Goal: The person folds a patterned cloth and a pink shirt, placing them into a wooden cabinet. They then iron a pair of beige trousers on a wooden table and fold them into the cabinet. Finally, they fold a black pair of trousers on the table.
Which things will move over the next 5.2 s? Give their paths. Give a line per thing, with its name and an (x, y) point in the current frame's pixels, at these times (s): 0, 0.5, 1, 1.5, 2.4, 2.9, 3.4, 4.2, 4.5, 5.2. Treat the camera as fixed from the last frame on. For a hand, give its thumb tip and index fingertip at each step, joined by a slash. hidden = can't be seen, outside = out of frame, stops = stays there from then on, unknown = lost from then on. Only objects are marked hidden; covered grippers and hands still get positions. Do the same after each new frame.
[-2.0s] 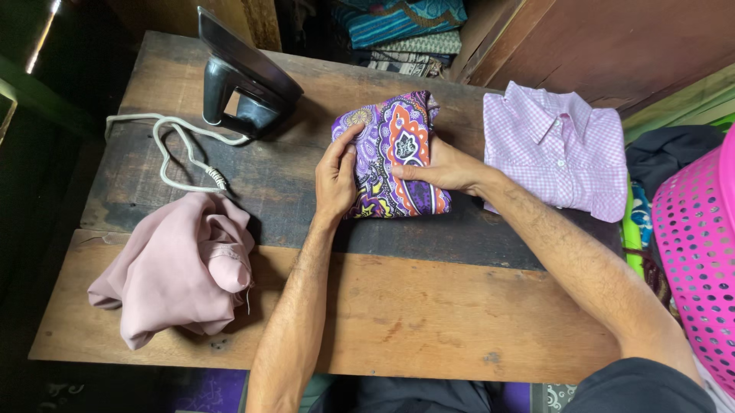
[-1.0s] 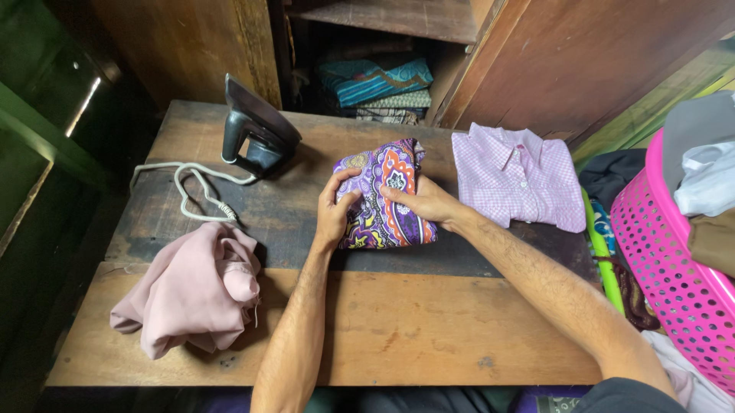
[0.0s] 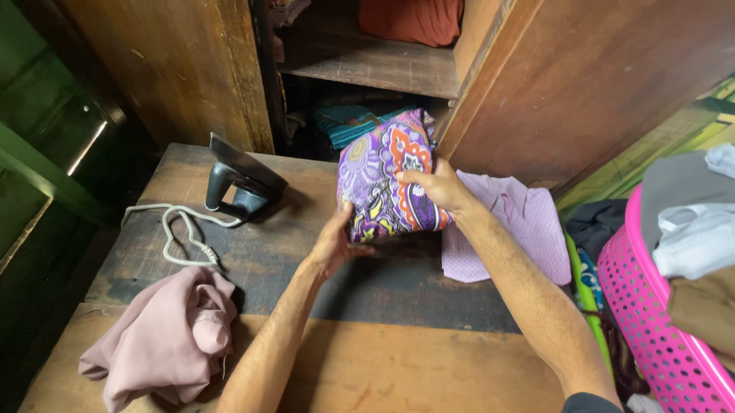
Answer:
purple patterned cloth: (388, 178) (410, 69) outside outside outside outside outside outside outside hidden
plain dusty pink shirt: (163, 338) (163, 338) (163, 338) (163, 338) (163, 338) (163, 338) (163, 338) (163, 338) (163, 338) (204, 320)
left hand: (348, 205)/(358, 199) (384, 86)/(374, 86) (427, 2)/outside (429, 16)/outside (409, 36)/(413, 6) (397, 35)/(406, 0) (373, 48)/(380, 11) (192, 223)/(189, 197) (194, 357)/(199, 277) (140, 373)/(147, 330)
right hand: (400, 175)/(395, 161) (426, 47)/(421, 43) outside (447, 3)/(467, 5) (436, 20)/(463, 6) (432, 19)/outside (409, 36)/outside (250, 198)/(238, 151) (233, 295)/(210, 248) (210, 341)/(159, 318)

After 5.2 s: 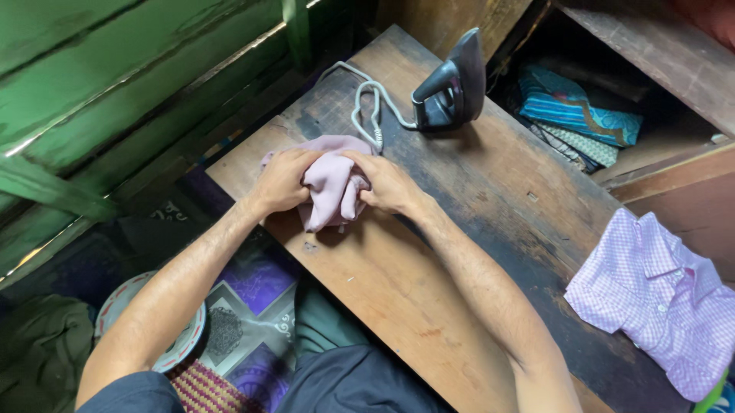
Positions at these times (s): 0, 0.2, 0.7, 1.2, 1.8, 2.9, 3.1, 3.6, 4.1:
plain dusty pink shirt: (330, 184) (345, 195) (491, 216) (501, 202) (515, 200) (523, 198) (525, 198) (531, 202) (526, 196)
left hand: (311, 184)/(330, 156) (324, 186)/(346, 158) (467, 173)/(483, 174) (500, 164)/(492, 135) (491, 161)/(495, 136) (545, 227)/(535, 186) (548, 243)/(542, 192) (500, 165)/(506, 162) (547, 236)/(549, 208)
right hand: (362, 194)/(341, 153) (375, 189)/(359, 156) (530, 186)/(511, 170) (549, 196)/(544, 187) (549, 210)/(578, 182) (559, 215)/(579, 194) (555, 215)/(576, 190) (562, 213)/(574, 191) (563, 208)/(572, 196)

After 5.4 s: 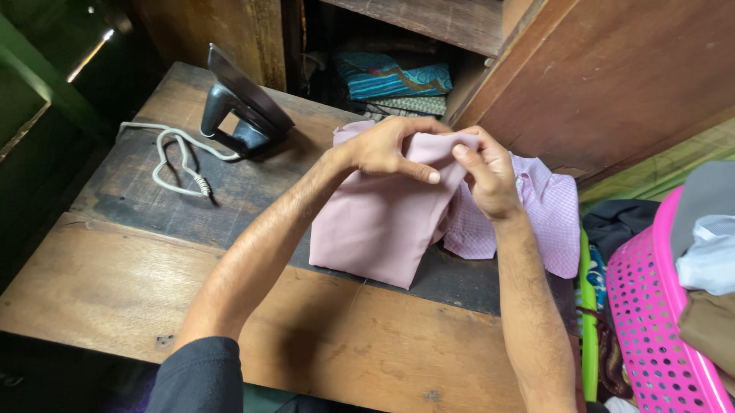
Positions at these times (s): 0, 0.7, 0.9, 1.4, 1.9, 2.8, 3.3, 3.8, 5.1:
plain dusty pink shirt: (385, 206) (457, 186) (421, 168) (373, 99) (359, 192) (326, 218) (300, 228) (291, 227) (284, 222)
left hand: (435, 182)/(451, 133) (394, 167)/(394, 163) (378, 138)/(367, 118) (270, 72)/(256, 40) (354, 260)/(349, 250) (321, 305)/(316, 277) (265, 295)/(276, 273) (234, 302)/(254, 268) (255, 249)/(251, 242)
right hand: (460, 148)/(453, 146) (579, 114)/(573, 104) (544, 104)/(541, 101) (566, 28)/(565, 31) (533, 124)/(533, 119) (426, 163)/(421, 159) (327, 218)/(315, 222) (276, 258)/(269, 260) (329, 253)/(310, 229)

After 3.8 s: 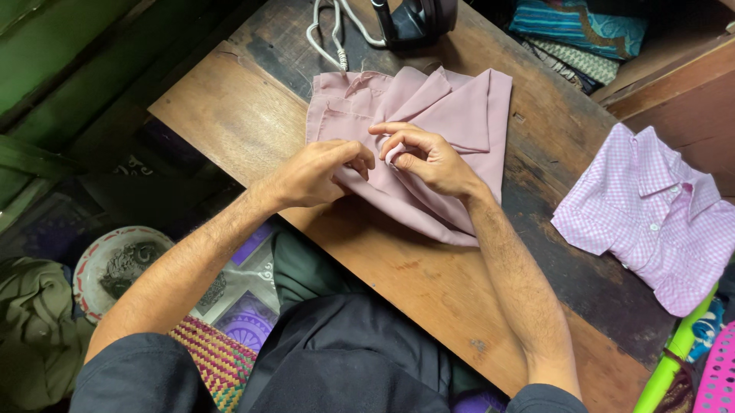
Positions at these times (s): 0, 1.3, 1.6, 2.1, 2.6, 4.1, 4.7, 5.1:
plain dusty pink shirt: (419, 135) (414, 128) (442, 113) (560, 8) (632, 2) (487, 149) (490, 130) (488, 126)
left hand: (339, 187)/(369, 163) (380, 143)/(381, 134) (391, 88)/(393, 75) outside outside (409, 171)/(419, 161) (459, 61)/(468, 37) (485, 143)/(497, 103)
right hand: (393, 161)/(385, 161) (439, 180)/(432, 147) (511, 164)/(501, 142) outside outside (559, 227)/(547, 208) (587, 122)/(599, 117) (508, 140)/(526, 113)

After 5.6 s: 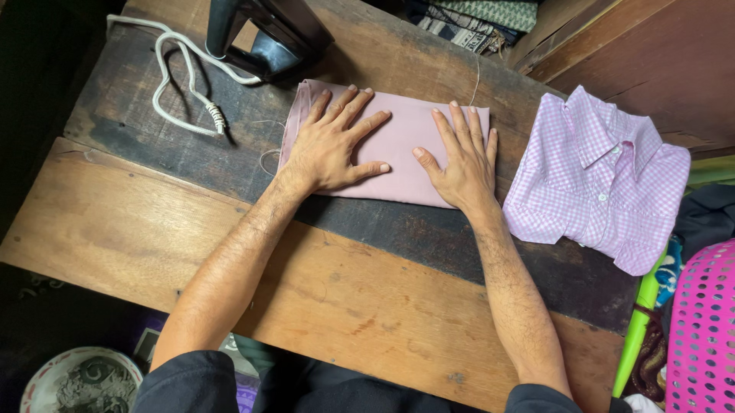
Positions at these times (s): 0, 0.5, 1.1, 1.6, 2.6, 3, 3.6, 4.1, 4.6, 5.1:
plain dusty pink shirt: (390, 143) (393, 145) (395, 145) (395, 145) (404, 154) (436, 171) outside (460, 125) (440, 159) (433, 180)
left hand: (389, 170)/(386, 111) (386, 163)/(379, 103) (375, 156)/(374, 118) (377, 176)/(379, 157) (416, 148)/(418, 116) (457, 143)/(460, 131) outside (407, 174)/(417, 150) (376, 230)/(386, 215) (400, 205)/(402, 188)
right hand: (415, 155)/(437, 115) (422, 150)/(447, 111) (426, 156)/(453, 120) (455, 168)/(501, 127) (470, 177)/(469, 156) (539, 165)/(532, 128) outside (469, 196)/(462, 179) (442, 249)/(440, 235) (461, 222)/(455, 209)

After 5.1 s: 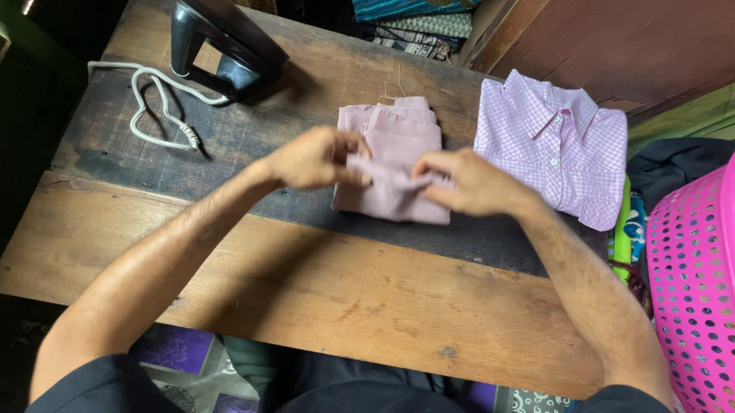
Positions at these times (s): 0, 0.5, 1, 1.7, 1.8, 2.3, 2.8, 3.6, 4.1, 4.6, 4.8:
plain dusty pink shirt: (393, 161) (392, 143) (392, 142) (396, 147) (397, 148) (391, 143) (391, 143) (427, 20) outside outside outside
left hand: (365, 185)/(366, 171) (384, 103)/(373, 71) (399, 156)/(387, 111) (392, 152)/(381, 117) (390, 152)/(378, 117) (374, 136)/(336, 117) (368, 142)/(347, 139) (392, 8)/outside outside outside outside
right hand: (424, 195)/(418, 186) (418, 107)/(422, 80) (392, 139)/(400, 107) (407, 143)/(437, 106) (409, 146)/(445, 106) (411, 161)/(448, 138) (404, 162)/(419, 145) (450, 29)/(458, 1) outside outside outside

